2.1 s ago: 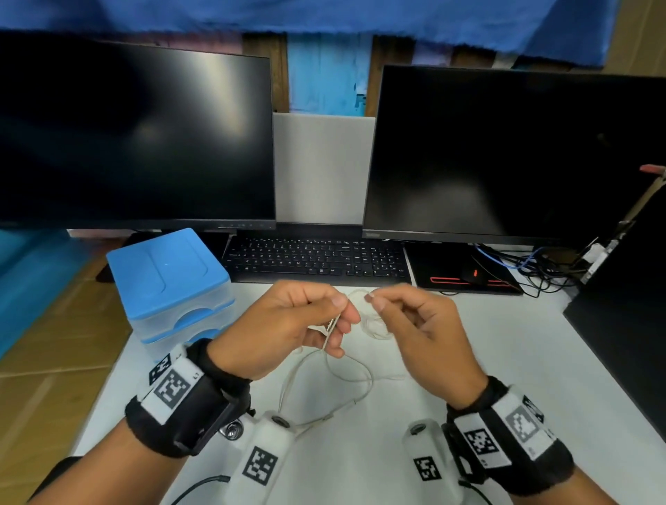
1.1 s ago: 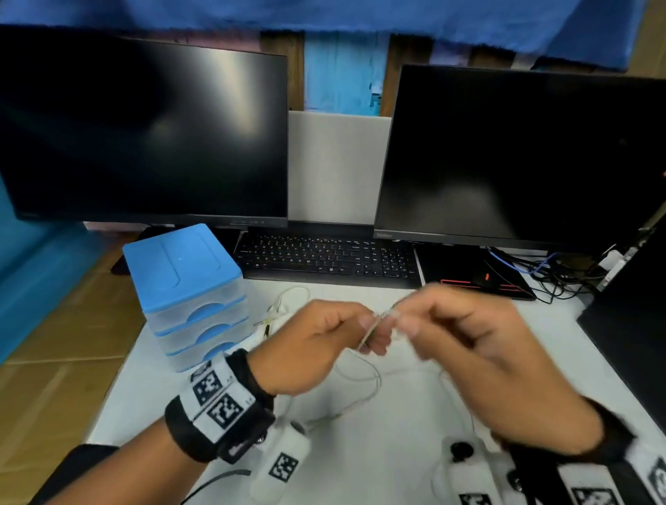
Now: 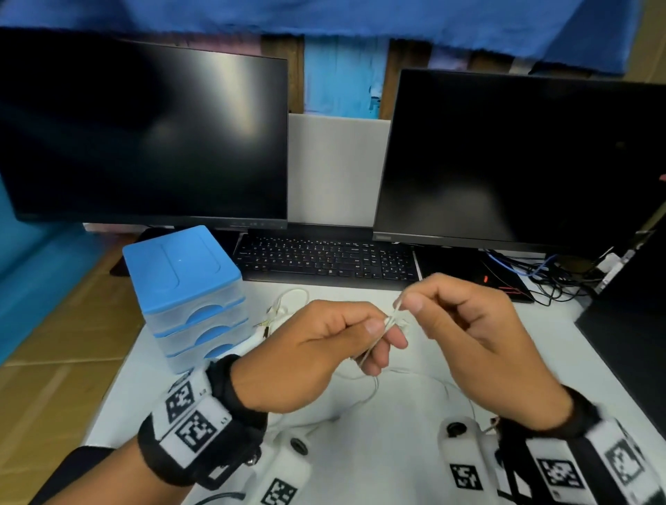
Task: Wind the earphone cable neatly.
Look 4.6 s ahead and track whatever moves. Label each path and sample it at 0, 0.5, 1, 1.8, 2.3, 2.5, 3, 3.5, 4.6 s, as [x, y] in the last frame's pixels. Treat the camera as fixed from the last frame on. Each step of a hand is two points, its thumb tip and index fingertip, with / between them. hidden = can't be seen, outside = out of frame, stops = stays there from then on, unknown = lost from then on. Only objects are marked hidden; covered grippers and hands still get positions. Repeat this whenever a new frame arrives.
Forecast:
white earphones: [383, 331] [323, 340] [329, 286] [339, 337] [317, 283] [324, 288] [335, 285] [362, 316] [353, 309]
left hand: [375, 319]/[397, 345] [341, 280]/[355, 303] [321, 261]/[356, 262] [337, 316]/[347, 338] [307, 261]/[335, 259] [322, 277]/[338, 296] [316, 257]/[351, 258] [355, 318]/[368, 340] [342, 294]/[350, 324]
right hand: [407, 301]/[399, 319] [339, 384]/[325, 401] [331, 375]/[335, 399] [346, 354]/[340, 371] [347, 349]/[340, 360] [341, 363]/[328, 376] [368, 320]/[349, 325] [351, 357]/[359, 375] [359, 324]/[348, 330]

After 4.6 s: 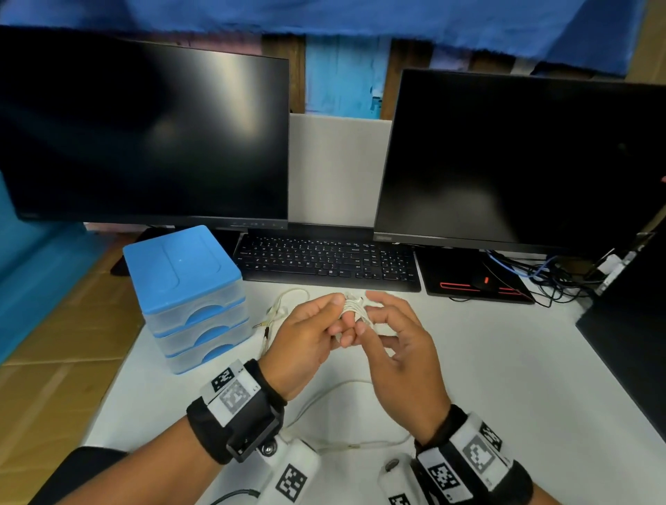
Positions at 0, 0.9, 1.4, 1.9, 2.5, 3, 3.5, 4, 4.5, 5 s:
white earphones: [354, 310] [360, 318] [362, 327] [357, 329] [365, 337] [365, 362] [377, 366] [370, 355] [401, 355] [402, 356]
left hand: [342, 295]/[350, 325] [337, 296]/[343, 328] [333, 306]/[345, 329] [338, 298]/[343, 333] [341, 301]/[356, 332] [352, 322]/[340, 359] [363, 343]/[370, 367] [358, 350]/[361, 340] [390, 349]/[389, 342] [371, 363]/[361, 362]
right hand: [360, 325]/[349, 331] [346, 335]/[340, 329] [353, 332]/[349, 333] [354, 329]/[348, 330] [354, 338]/[354, 316] [350, 342]/[346, 329] [367, 334]/[364, 324] [373, 345]/[375, 335] [409, 357]/[414, 352] [432, 311]/[438, 322]

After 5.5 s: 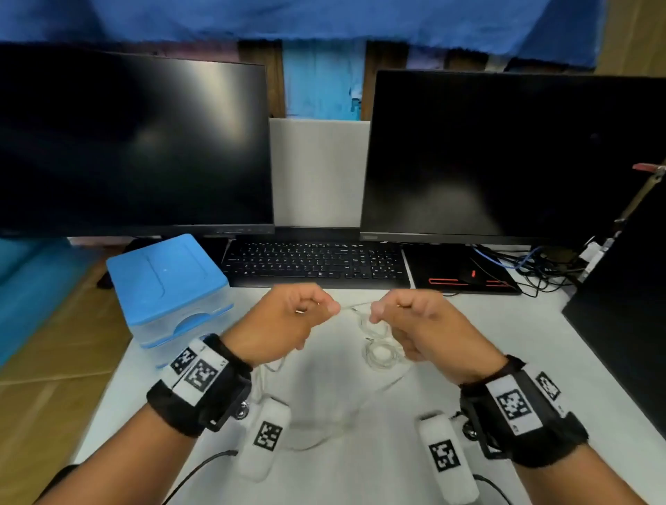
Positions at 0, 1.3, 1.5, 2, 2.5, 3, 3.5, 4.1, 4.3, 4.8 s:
cream earphones: [354, 306] [355, 308] [355, 309] [360, 291] [309, 325] [332, 309] [355, 336] [334, 316] [349, 322] [343, 331]

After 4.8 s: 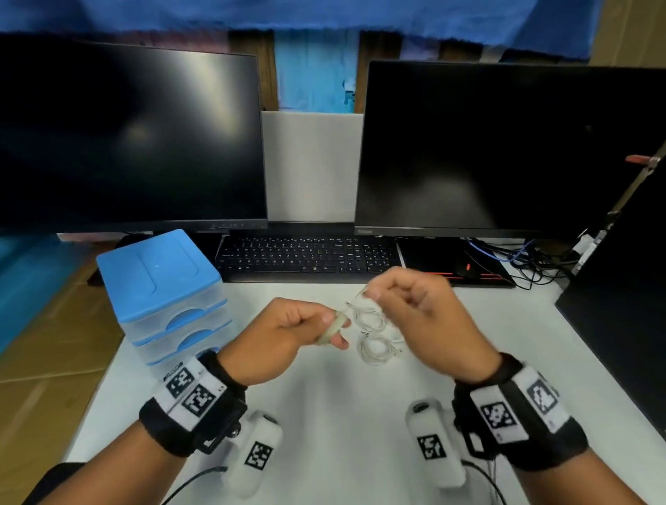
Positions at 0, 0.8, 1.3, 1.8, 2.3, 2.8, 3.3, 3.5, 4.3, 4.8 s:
cream earphones: [336, 325] [337, 346] [284, 279] [334, 310] [313, 318] [308, 282] [320, 304] [317, 303] [333, 314] [326, 323]
left hand: [328, 312]/[347, 325] [340, 329]/[358, 346] [274, 263]/[295, 262] [332, 287]/[351, 302] [312, 294]/[316, 308] [287, 254]/[318, 260] [311, 277]/[333, 273] [306, 278]/[329, 276] [325, 295]/[343, 292] [327, 298]/[334, 305]
right hand: [372, 292]/[366, 303] [382, 289]/[383, 297] [313, 364]/[297, 363] [358, 305]/[346, 316] [325, 356]/[320, 367] [354, 305]/[339, 296] [308, 343]/[305, 318] [317, 338]/[307, 307] [320, 333]/[334, 314] [317, 342]/[322, 320]

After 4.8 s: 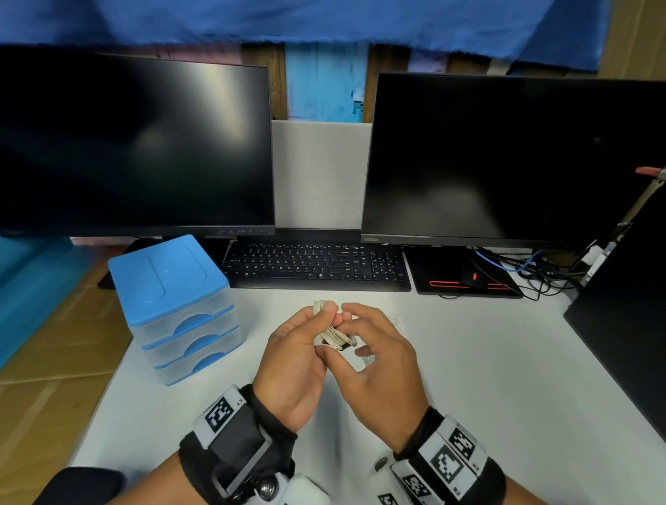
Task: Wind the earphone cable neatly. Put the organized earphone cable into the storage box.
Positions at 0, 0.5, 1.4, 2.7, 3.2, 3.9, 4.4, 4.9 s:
left hand: [334, 306]/[340, 313] [331, 295]/[337, 313] [327, 294]/[329, 319] [338, 323]/[352, 331] [329, 320]/[342, 330] [332, 316]/[344, 321] [335, 320]/[346, 325] [349, 328]/[358, 328]
right hand: [323, 350]/[329, 328] [326, 346]/[330, 336] [323, 348]/[323, 332] [350, 367]/[353, 352] [340, 352]/[335, 341] [348, 337]/[362, 310] [350, 331]/[346, 300] [343, 338]/[342, 312]

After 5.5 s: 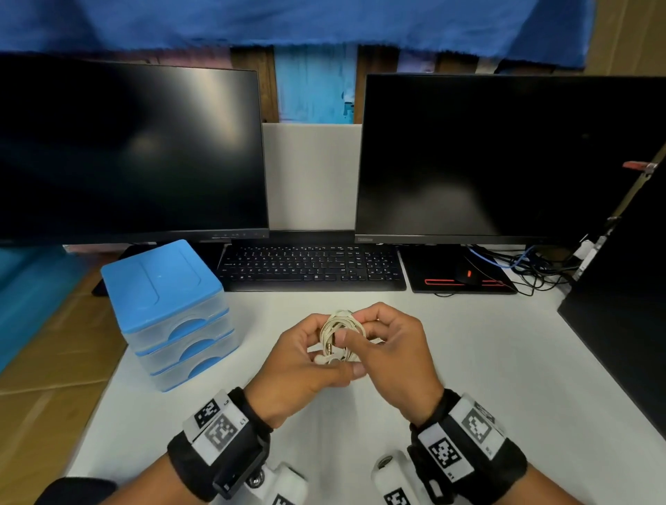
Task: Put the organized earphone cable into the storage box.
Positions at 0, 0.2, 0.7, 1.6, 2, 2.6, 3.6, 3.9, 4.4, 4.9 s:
cream earphones: [340, 335] [341, 328] [355, 322] [335, 342] [344, 352] [321, 341] [180, 322] [177, 344] [167, 349] hidden
clear drawer with blue handle: [177, 327] [177, 327] [177, 327] [177, 327] [177, 327] [172, 328] [167, 364] [159, 369] [159, 370] [171, 335]
left hand: [364, 372]/[352, 330] [355, 349]/[351, 314] [337, 343]/[339, 332] [329, 334]/[325, 317] [335, 351]/[320, 347] [215, 292]/[230, 299] [206, 355]/[225, 352] [205, 357]/[227, 351] [206, 356]/[227, 356] [178, 322]/[207, 331]
right hand: [337, 334]/[345, 326] [342, 331]/[349, 326] [363, 312]/[366, 314] [328, 351]/[334, 331] [348, 348]/[362, 340] [327, 339]/[342, 334] [188, 311]/[194, 307] [186, 331]/[190, 327] [175, 339]/[181, 347] [343, 300]/[340, 309]

